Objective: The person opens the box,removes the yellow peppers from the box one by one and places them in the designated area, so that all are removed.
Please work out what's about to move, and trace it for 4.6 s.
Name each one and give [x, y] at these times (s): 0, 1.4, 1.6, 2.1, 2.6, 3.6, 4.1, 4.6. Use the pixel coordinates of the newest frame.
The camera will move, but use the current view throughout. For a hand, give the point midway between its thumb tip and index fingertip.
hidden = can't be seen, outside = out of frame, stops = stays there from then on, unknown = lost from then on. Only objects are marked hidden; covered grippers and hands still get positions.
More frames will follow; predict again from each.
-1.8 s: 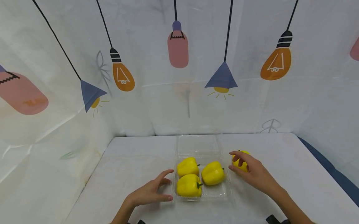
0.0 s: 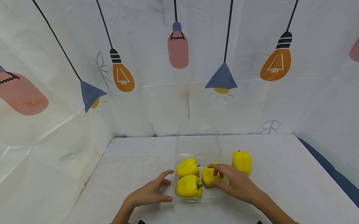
right hand: [210, 179] [199, 187] [197, 188] [194, 189] [192, 189] stops

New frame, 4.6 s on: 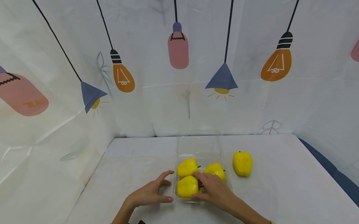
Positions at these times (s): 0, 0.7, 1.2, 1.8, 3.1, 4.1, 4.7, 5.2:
yellow bell pepper: [188, 187] [188, 187] [188, 187] [189, 186] [189, 186] [191, 183] [196, 178] [206, 173]
right hand: [192, 189] [191, 189] [192, 189] [192, 188] [193, 186] [196, 181] [202, 177] [212, 173]

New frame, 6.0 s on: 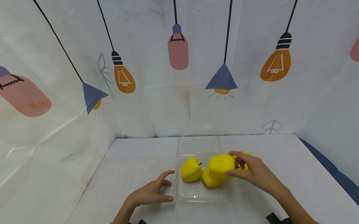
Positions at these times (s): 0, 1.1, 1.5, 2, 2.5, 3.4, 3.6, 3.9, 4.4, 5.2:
yellow bell pepper: [222, 167] [244, 160] [251, 159] [257, 158] [261, 158] [269, 161] [270, 162] [269, 165] stops
right hand: [229, 166] [253, 159] [261, 158] [267, 158] [271, 158] [280, 161] [280, 162] [279, 164] stops

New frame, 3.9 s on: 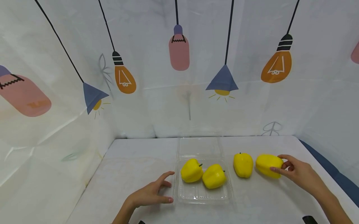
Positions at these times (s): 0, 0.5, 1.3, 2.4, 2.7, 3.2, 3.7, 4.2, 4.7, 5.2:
right hand: [279, 165] [278, 166] [278, 166] [275, 163] [276, 164] [276, 165] [275, 164] [270, 162] [263, 160] [253, 162]

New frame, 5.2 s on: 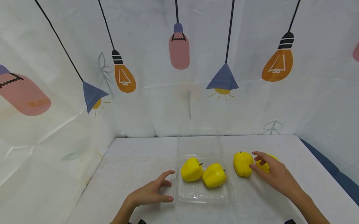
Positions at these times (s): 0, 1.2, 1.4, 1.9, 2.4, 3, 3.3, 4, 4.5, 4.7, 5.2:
right hand: [254, 161] [234, 167] [232, 167] [227, 168] [222, 171] [218, 173] [217, 174] [217, 178] stops

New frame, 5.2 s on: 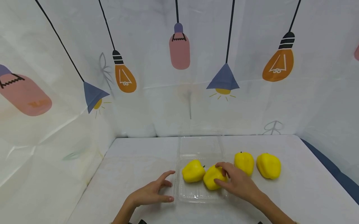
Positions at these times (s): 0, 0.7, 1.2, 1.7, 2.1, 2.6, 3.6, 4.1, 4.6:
yellow bell pepper: [215, 177] [215, 177] [216, 177] [215, 178] [215, 178] [218, 177] [228, 176] [234, 178] [239, 180]
right hand: [216, 177] [214, 179] [214, 179] [213, 180] [214, 181] [217, 179] [228, 179] [234, 181] [240, 184]

